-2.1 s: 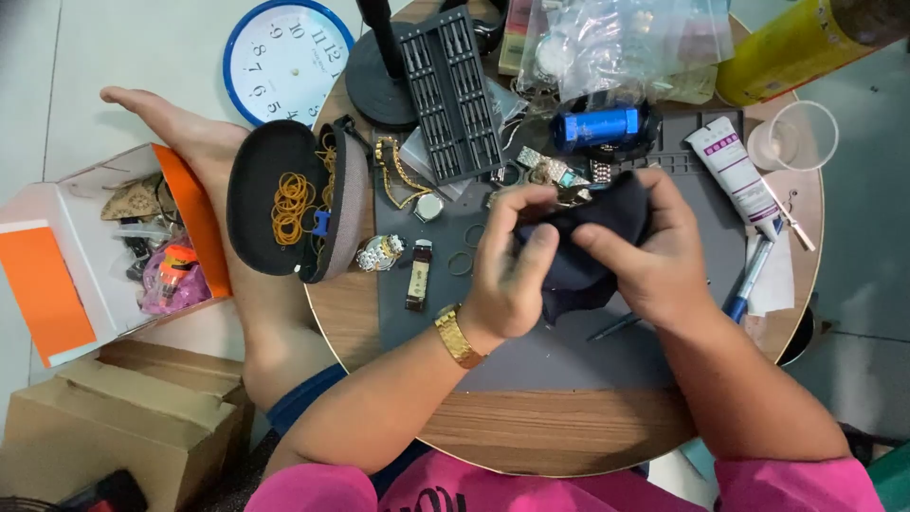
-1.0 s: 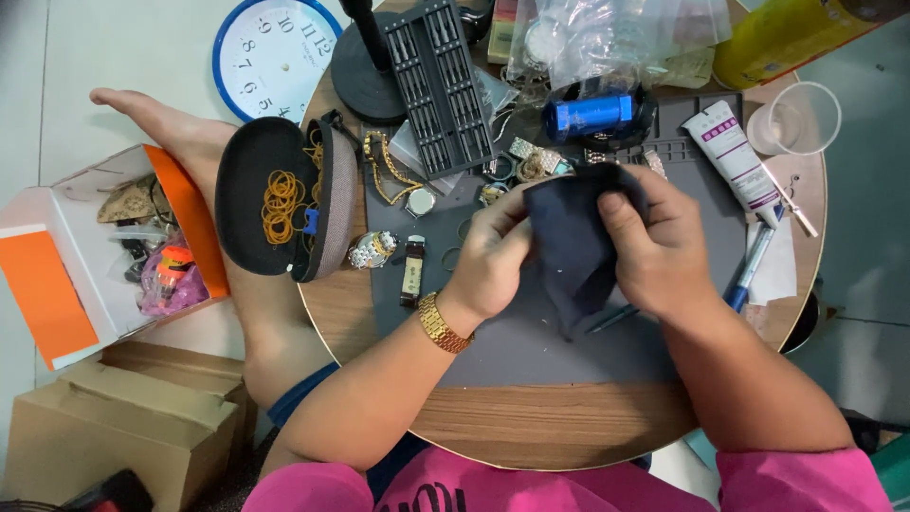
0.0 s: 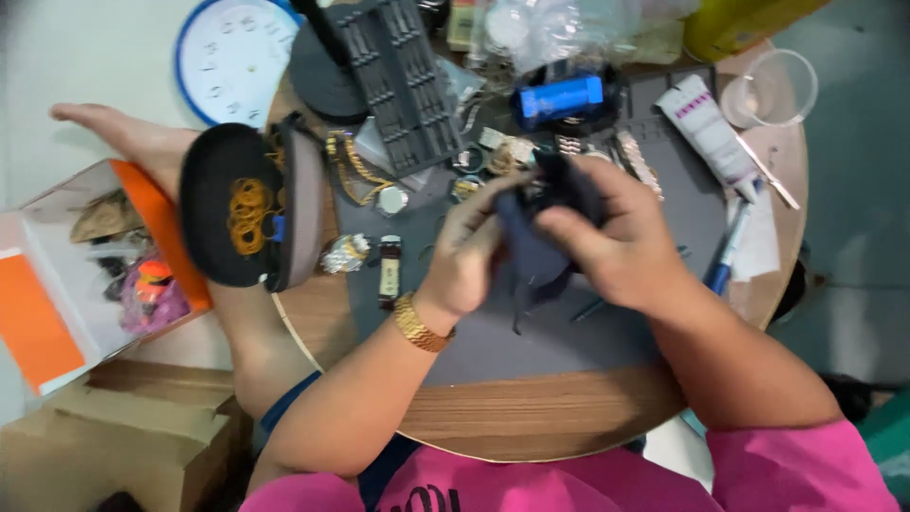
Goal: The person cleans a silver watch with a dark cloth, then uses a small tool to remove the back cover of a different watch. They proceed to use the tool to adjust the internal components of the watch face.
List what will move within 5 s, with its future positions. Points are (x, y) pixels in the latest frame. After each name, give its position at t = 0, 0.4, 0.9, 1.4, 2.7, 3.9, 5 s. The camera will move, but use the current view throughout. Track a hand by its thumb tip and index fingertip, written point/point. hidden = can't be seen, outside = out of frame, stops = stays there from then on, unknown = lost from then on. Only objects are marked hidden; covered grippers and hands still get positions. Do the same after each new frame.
dark navy cleaning cloth: (547, 235) (546, 223) (592, 200) (562, 181) (540, 239) (535, 234) (503, 248)
silver metal-bracelet watch: (532, 191) (538, 195) (546, 200) (516, 194) (497, 228) (512, 192) (458, 192)
left hand: (504, 219)/(530, 184) (522, 238)/(544, 196) (538, 237)/(545, 187) (504, 203)/(511, 165) (481, 209)/(505, 206) (499, 208)/(502, 199) (436, 181)/(473, 175)
right hand: (540, 220)/(540, 176) (574, 179)/(548, 173) (611, 177)/(561, 163) (556, 200)/(555, 178) (544, 251)/(525, 214) (527, 254)/(557, 235) (532, 272)/(511, 238)

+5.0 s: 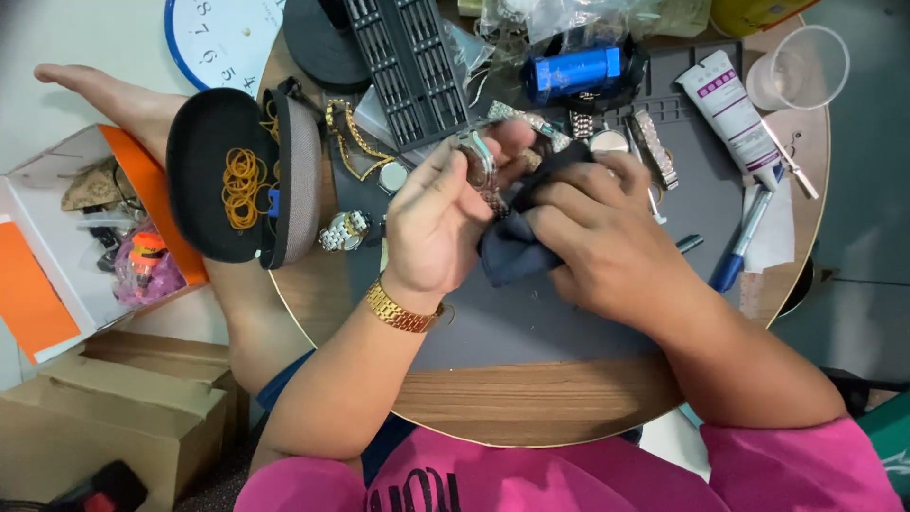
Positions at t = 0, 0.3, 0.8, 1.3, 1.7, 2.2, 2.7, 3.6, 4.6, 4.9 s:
dark navy cleaning cloth: (523, 230) (536, 215) (558, 228) (519, 209) (547, 170) (553, 244) (580, 239) (603, 186) (635, 170) (622, 182)
silver metal-bracelet watch: (481, 168) (464, 171) (456, 166) (516, 253) (538, 218) (494, 208) (527, 226) (572, 217) (568, 180) (555, 207)
left hand: (457, 155)/(498, 150) (434, 146)/(477, 166) (432, 140)/(475, 138) (525, 274)/(529, 273) (554, 242)/(535, 194) (519, 240)/(517, 196) (542, 250)/(533, 218) (539, 224)/(545, 192) (520, 211)/(546, 202) (514, 210)/(546, 187)
right hand: (552, 257)/(533, 220) (558, 221)/(524, 191) (568, 242)/(548, 213) (573, 260)/(543, 250) (618, 198)/(587, 234) (617, 245)/(573, 255) (588, 219)/(562, 196) (633, 156)/(606, 136) (675, 168)/(675, 107) (675, 192)/(684, 114)

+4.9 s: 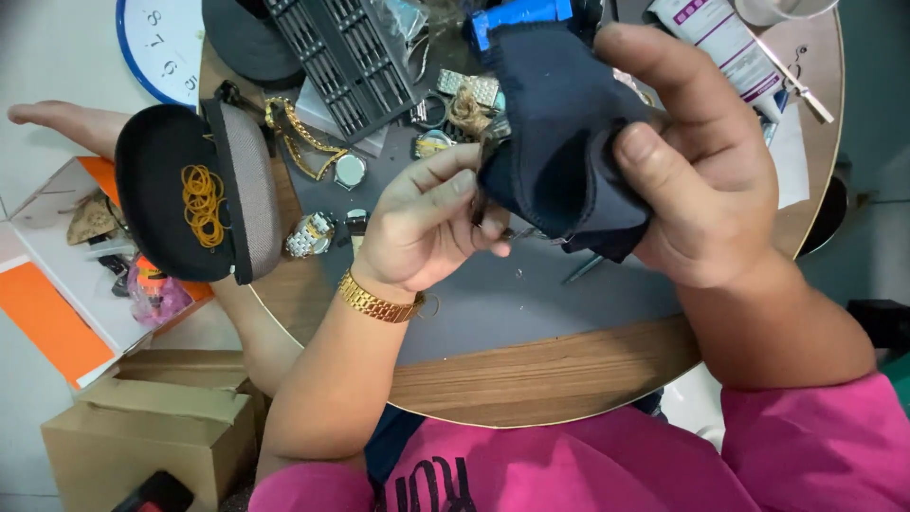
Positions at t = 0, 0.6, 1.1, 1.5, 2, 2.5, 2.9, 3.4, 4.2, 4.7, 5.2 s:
dark navy cleaning cloth: (562, 139) (561, 146) (596, 139) (571, 167) (507, 200) (550, 165) (544, 162) (538, 164) (523, 212) (520, 204) (534, 248)
silver metal-bracelet watch: (498, 178) (546, 227) (549, 183) (503, 181) (488, 176) (473, 172) (490, 173) (465, 169) (476, 228) (468, 219) (471, 236)
left hand: (462, 185)/(493, 155) (497, 190)/(517, 177) (507, 212)/(518, 194) (468, 177)/(473, 150) (439, 175)/(431, 141) (437, 175)/(412, 156) (470, 191)/(458, 173) (424, 164)/(407, 144) (464, 173)/(491, 208) (450, 192)/(475, 197) (456, 225)/(498, 227)
right hand: (624, 142)/(623, 44) (625, 136)/(616, 33) (631, 100)/(625, 17) (619, 144)/(595, 92) (524, 242)/(529, 172) (560, 156)/(540, 107) (553, 163)/(541, 106) (553, 157)/(528, 122) (525, 226)/(512, 177) (531, 210)/(509, 160) (523, 232)/(530, 231)

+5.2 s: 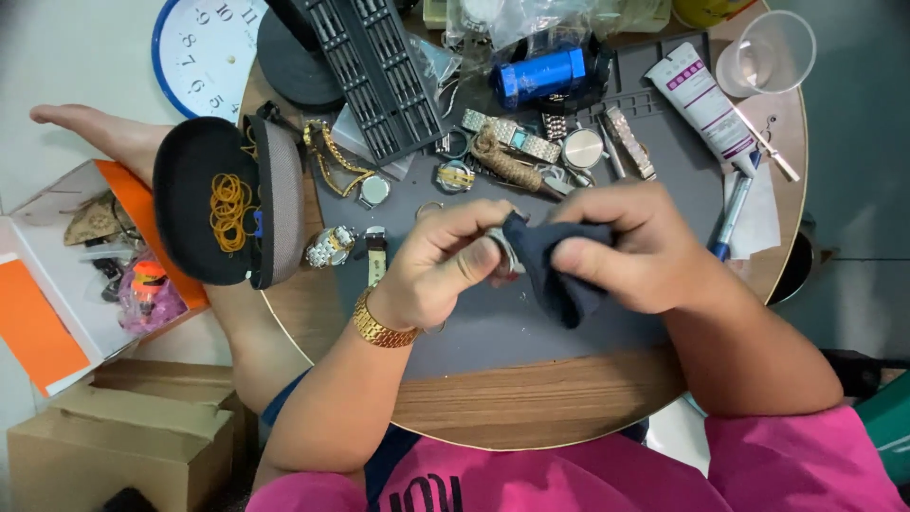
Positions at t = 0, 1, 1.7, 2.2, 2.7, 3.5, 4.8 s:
dark navy cleaning cloth: (557, 266) (564, 260) (588, 250) (598, 253) (613, 198) (600, 169) (622, 140)
silver metal-bracelet watch: (505, 253) (512, 244) (554, 233) (565, 235) (572, 181) (525, 182) (464, 179)
left hand: (498, 240)/(528, 246) (521, 251)/(510, 244) unknown
right hand: (551, 251)/(553, 253) (550, 233)/(571, 268) (575, 226)/(607, 274) (583, 232)/(613, 275) (598, 229)/(599, 197) (627, 140)/(608, 160) (504, 239)/(516, 202)

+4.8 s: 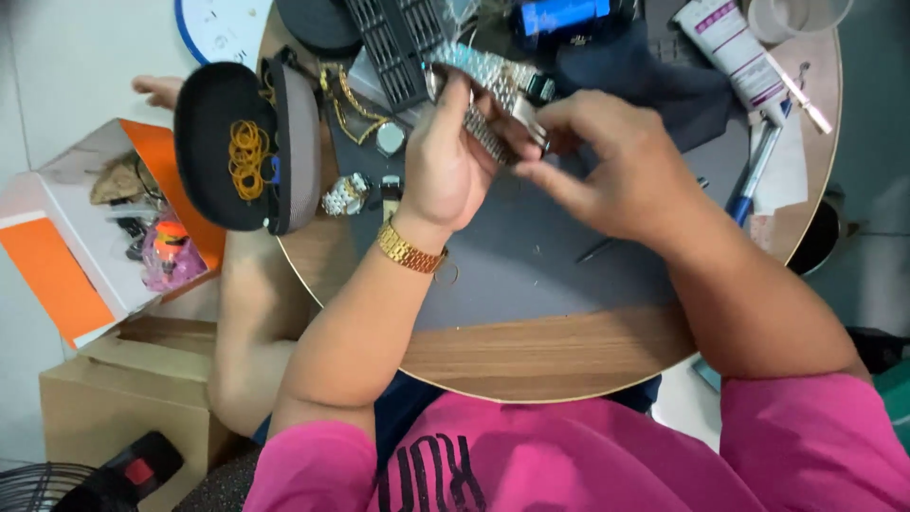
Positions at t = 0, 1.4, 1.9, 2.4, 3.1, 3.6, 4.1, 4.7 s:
silver metal-bracelet watch: (488, 102) (531, 90) (546, 105) (552, 97) (546, 108) (566, 109) (564, 112) (566, 105)
left hand: (450, 78)/(489, 111) (501, 90)/(516, 89) (541, 94)/(558, 122) (516, 78)/(542, 45) (540, 99)/(559, 66) (564, 125)/(587, 92) (559, 125)/(585, 104) (568, 132)/(577, 64)
right hand: (526, 170)/(540, 128) (610, 76)/(612, 60) (604, 117)/(604, 77) (604, 105)/(614, 57) (569, 125)/(574, 97) (574, 128)/(606, 91) (572, 123)/(574, 93) (577, 121)/(601, 87)

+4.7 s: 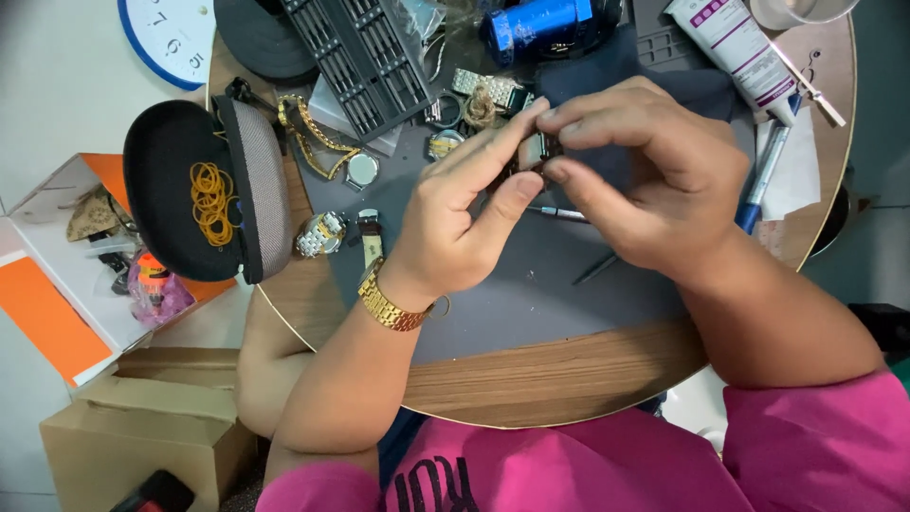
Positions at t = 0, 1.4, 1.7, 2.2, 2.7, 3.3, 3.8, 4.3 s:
silver metal-bracelet watch: (533, 154) (525, 150) (517, 155) (525, 175) (523, 181) (535, 169) (537, 173) (509, 121)
left hand: (538, 181)/(541, 107) (522, 173)/(534, 108) (513, 173)/(524, 109) (510, 166)/(516, 116) (510, 166)/(521, 125) (516, 163)/(511, 123) (501, 153)/(521, 136) (484, 157)/(474, 138)
right hand: (547, 169)/(569, 136) (538, 179)/(537, 146) (543, 182)/(526, 151) (548, 179)/(532, 145) (545, 183)/(531, 153) (573, 161)/(574, 101) (572, 153)/(575, 87) (553, 165)/(558, 66)

